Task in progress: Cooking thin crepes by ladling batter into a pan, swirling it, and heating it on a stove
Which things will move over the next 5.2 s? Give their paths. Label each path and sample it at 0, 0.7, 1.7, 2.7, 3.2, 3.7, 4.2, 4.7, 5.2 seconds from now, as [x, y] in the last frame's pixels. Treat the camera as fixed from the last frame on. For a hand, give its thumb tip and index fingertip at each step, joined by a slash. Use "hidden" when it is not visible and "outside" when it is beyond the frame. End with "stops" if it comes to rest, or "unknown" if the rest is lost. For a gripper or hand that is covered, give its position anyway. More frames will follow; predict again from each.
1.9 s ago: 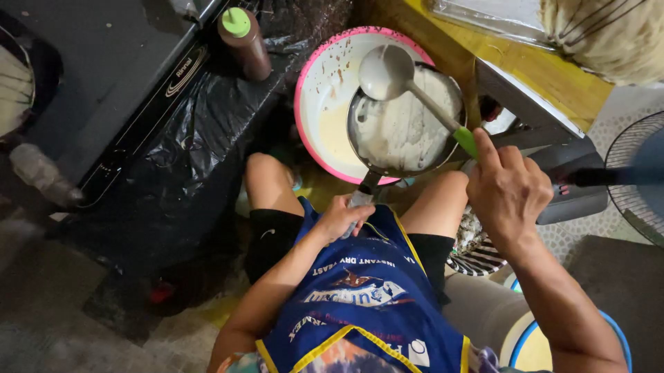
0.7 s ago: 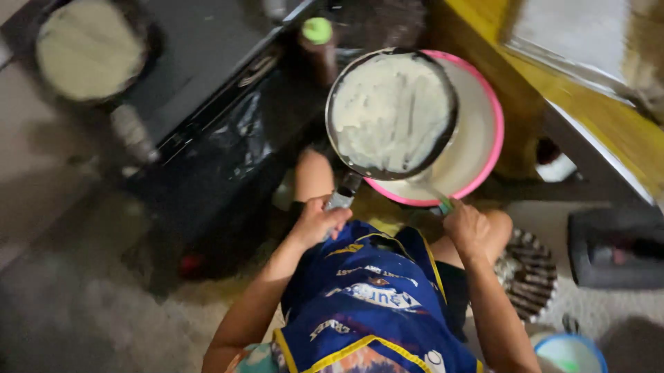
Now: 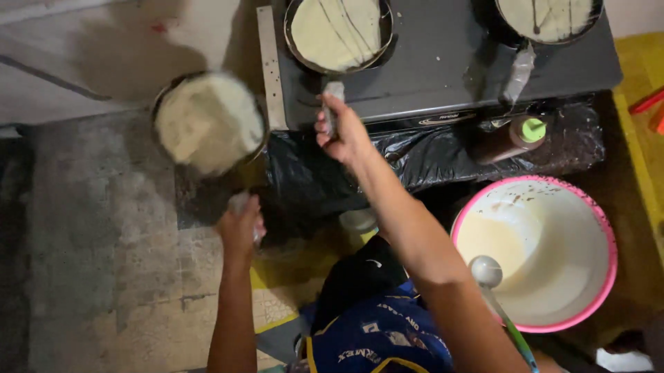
black frying pan with wrapped handle: [210, 122] [344, 20] hidden [346, 45] stops
black frying pan with wrapped handle: [337, 26] outside outside [465, 184] [540, 271] [464, 125] [499, 134] [548, 234] [503, 217]
ladle with green handle: [500, 309] [500, 309] [500, 309] [500, 309] [500, 309] [500, 309] [500, 309] [500, 309] [514, 306]
chocolate squeeze bottle with green cap: [513, 140] [513, 140] [513, 140] [573, 218] [601, 350] [582, 193] [548, 170] [515, 148] [515, 148]
left hand: [255, 198]/[257, 207] [322, 95]/[323, 98] [486, 219]/[483, 206] [417, 253]/[410, 257] [471, 306]/[467, 301] [425, 236]/[418, 235] [450, 249]/[441, 248] [478, 308]/[469, 304] [446, 295]/[436, 291]
right hand: [333, 90]/[320, 94] outside/[633, 310] outside [546, 214]/[585, 197] [559, 341]/[581, 328] [559, 195]/[602, 181] [539, 218]/[531, 214] outside [523, 338]/[526, 339]

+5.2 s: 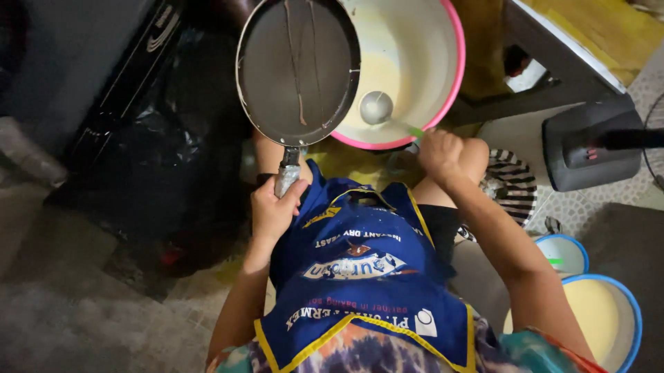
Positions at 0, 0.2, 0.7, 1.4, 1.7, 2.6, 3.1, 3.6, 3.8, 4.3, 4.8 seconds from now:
black frying pan with wrapped handle: [298, 67] [280, 78] [294, 77] [349, 58] [328, 43] [384, 80] [391, 73] [408, 61] [397, 55] [362, 60] [372, 52]
ladle with green handle: [400, 123] [409, 111] [398, 116] [407, 81] [412, 45] [423, 73] [458, 66] [409, 54] [406, 76] [411, 122] [397, 114]
left hand: [304, 182]/[300, 185] [293, 188]/[290, 189] [281, 172]/[268, 177] [323, 116]/[319, 138] [307, 116]/[311, 139] [355, 125]/[348, 141] [350, 160]/[349, 169] [373, 165]/[370, 170] [358, 151]/[357, 159] [316, 142]/[303, 139] [350, 141]/[342, 136]
right hand: [428, 140]/[432, 139] [429, 133]/[430, 134] [440, 140]/[445, 131] [468, 133]/[473, 101] [466, 107]/[476, 72] [463, 132]/[473, 110] [492, 144]/[509, 115] [465, 133]/[472, 101] [468, 138]/[480, 108] [438, 145]/[440, 135] [412, 143]/[411, 135]

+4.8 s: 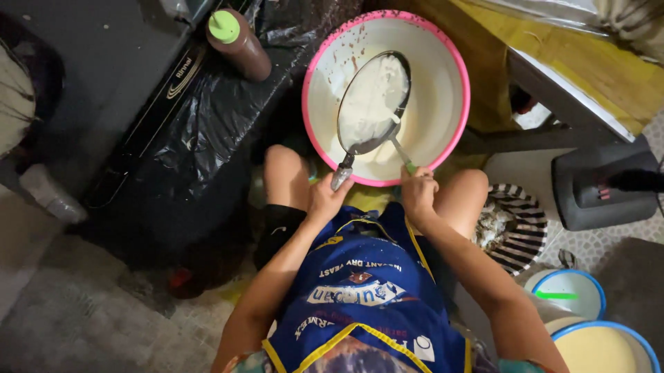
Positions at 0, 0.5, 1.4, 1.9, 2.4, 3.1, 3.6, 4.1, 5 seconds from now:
black frying pan with wrapped handle: [373, 103] [352, 85] outside outside outside outside outside outside hidden
black frying pan with wrapped handle: hidden hidden outside outside outside outside outside [95, 141] [389, 148]
ladle with green handle: [400, 151] [397, 148] [401, 168] stops
chocolate squeeze bottle with green cap: [240, 46] [240, 46] [240, 46] [240, 46] [240, 46] [240, 46] [239, 36] [238, 28] [454, 186]
left hand: [352, 181]/[344, 175] [340, 183]/[334, 181] [155, 189]/[166, 191] [130, 20]/[154, 37] outside [102, 72]/[114, 91] [397, 111]/[381, 73] [205, 240]/[204, 239] [359, 219]/[353, 232]
right hand: [416, 179]/[415, 171] [413, 179]/[407, 166] outside outside [548, 23]/[508, 10] outside [399, 79]/[362, 98] [219, 55]/[248, 2] [426, 201]/[426, 185]

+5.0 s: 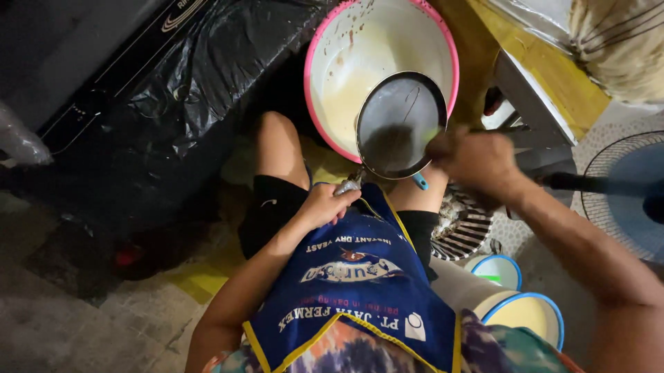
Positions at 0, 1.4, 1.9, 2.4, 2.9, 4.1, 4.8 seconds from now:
black frying pan with wrapped handle: [402, 124] [331, 105] [338, 104] [363, 83] [342, 62] [408, 120] [381, 99]
ladle with green handle: [418, 179] [414, 132] [404, 142] [432, 131] [429, 76] [434, 110] [441, 131]
chocolate squeeze bottle with green cap: [462, 166] [232, 14] stops
left hand: [358, 193]/[349, 206] [302, 188]/[298, 195] [299, 174]/[281, 186] [318, 134]/[306, 149] [315, 121]/[310, 144] [358, 169]/[344, 183] [327, 150]/[310, 153]
right hand: [431, 179]/[429, 165] [435, 162]/[438, 156] [435, 167]/[435, 165] [475, 172]/[479, 147] [474, 140]/[478, 111] [462, 166]/[474, 146] [454, 165]/[466, 154]

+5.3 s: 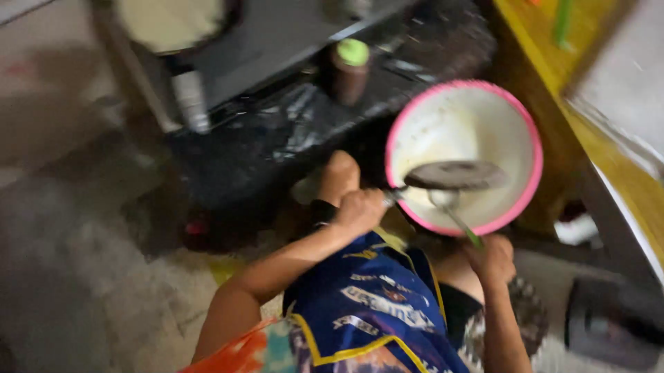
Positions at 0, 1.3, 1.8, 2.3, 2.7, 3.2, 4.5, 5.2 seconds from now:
black frying pan with wrapped handle: [171, 12] [438, 15] outside outside outside outside outside outside
black frying pan with wrapped handle: [454, 175] outside hidden hidden hidden hidden hidden hidden
thin crepe with chocolate stripes: [171, 15] [428, 11] outside outside outside outside outside outside
left hand: [379, 203]/[373, 204] [217, 74]/[229, 94] [231, 67]/[226, 82] unknown
right hand: [466, 246]/[483, 242] [486, 156]/[444, 131] outside outside outside outside outside outside

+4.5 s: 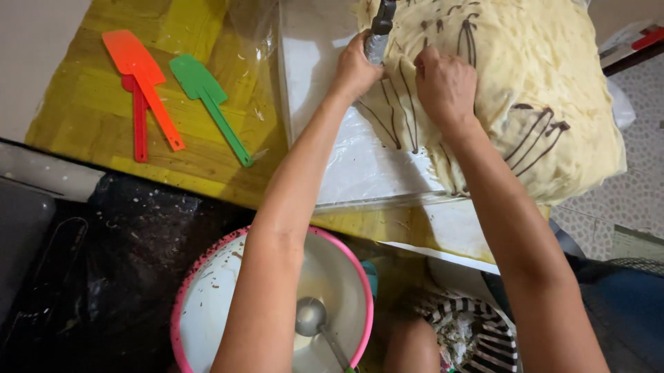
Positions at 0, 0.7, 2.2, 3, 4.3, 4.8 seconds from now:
black frying pan with wrapped handle: [384, 12] [380, 22] [318, 60] outside outside outside
thin crepe with chocolate stripes: [407, 104] [405, 103] [426, 95] hidden hidden hidden
left hand: [388, 69]/[373, 33] [390, 70]/[373, 34] [330, 181]/[320, 167] outside outside outside
right hand: [422, 68]/[424, 67] [418, 84]/[423, 84] [450, 171]/[478, 138] outside/[69, 359] outside/[136, 369] outside/[333, 347]

